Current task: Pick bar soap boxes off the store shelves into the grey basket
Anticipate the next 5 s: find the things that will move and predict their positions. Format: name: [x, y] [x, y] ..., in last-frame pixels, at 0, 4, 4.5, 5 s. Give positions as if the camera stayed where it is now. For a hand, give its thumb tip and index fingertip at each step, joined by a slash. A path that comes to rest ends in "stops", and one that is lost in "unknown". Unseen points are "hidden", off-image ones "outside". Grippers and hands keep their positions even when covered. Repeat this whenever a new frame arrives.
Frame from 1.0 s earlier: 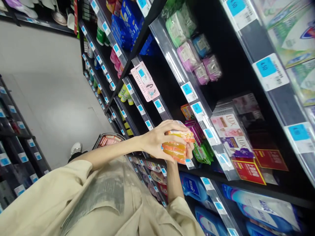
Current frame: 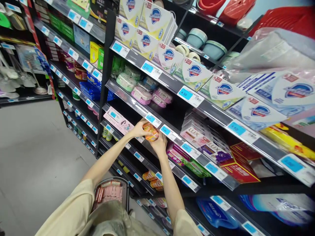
stack of orange soap bars: [151, 132] hidden [156, 121] hidden

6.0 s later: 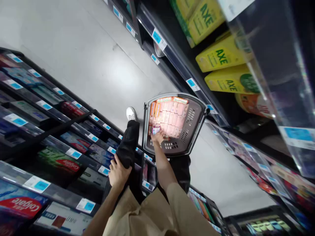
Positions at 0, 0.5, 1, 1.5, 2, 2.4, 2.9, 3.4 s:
magenta soap bar: [156, 130] [166, 191] hidden hidden hidden hidden hidden hidden
left hand: [127, 164]/[115, 155] [134, 177]/[129, 165] outside/[183, 205] unknown
right hand: [152, 134]/[160, 130] [163, 181]/[168, 173] unknown

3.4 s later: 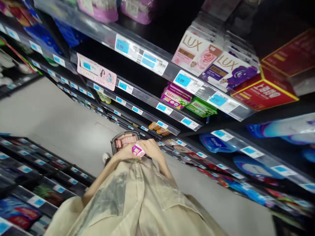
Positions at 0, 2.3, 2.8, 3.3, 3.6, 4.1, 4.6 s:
magenta soap bar: [138, 151] hidden hidden [189, 81] [185, 85] [185, 85] hidden
left hand: [143, 158]/[142, 147] [133, 147]/[137, 147] [127, 147]/[132, 147] [132, 147]/[135, 148] [126, 148]/[128, 148] [120, 162]/[118, 165] [119, 169]/[114, 170]
right hand: [138, 141]/[138, 148] [199, 79]/[196, 82] unknown

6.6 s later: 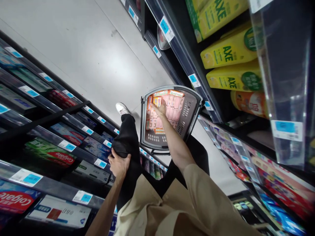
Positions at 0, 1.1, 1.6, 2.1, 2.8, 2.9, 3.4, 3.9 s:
orange soap bar: [157, 102] [157, 102] [172, 184] hidden hidden hidden hidden hidden
orange soap bar: [151, 100] [153, 101] [165, 169] hidden hidden hidden hidden hidden
left hand: [129, 154]/[112, 149] [127, 153]/[111, 148] [131, 158]/[119, 151] outside unknown
right hand: [151, 105]/[160, 101] [149, 104]/[157, 99] [170, 163]/[170, 156] unknown

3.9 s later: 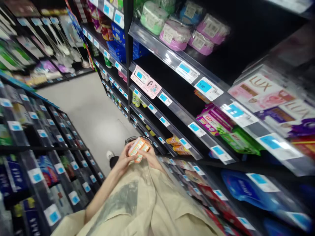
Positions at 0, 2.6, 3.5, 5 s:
orange soap bar: [137, 146] [171, 84] [171, 84] hidden
orange soap bar: [142, 151] [117, 147] [144, 132] [192, 80]
left hand: [138, 155]/[134, 143] [119, 148]/[122, 145] [137, 155]/[134, 142] [130, 160]/[136, 156]

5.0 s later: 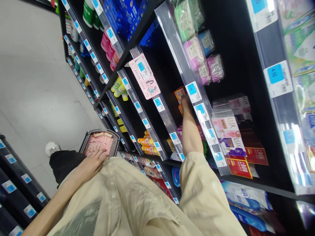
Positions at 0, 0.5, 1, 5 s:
orange soap bar: [108, 135] [108, 135] [108, 135] [173, 104]
orange soap bar: [98, 134] [98, 134] [98, 134] [89, 169]
left hand: [101, 161]/[108, 157] [89, 162]/[90, 160] [86, 167]/[82, 165] [82, 176]/[84, 165]
right hand: [180, 92]/[181, 93] [155, 129]/[154, 119] unknown

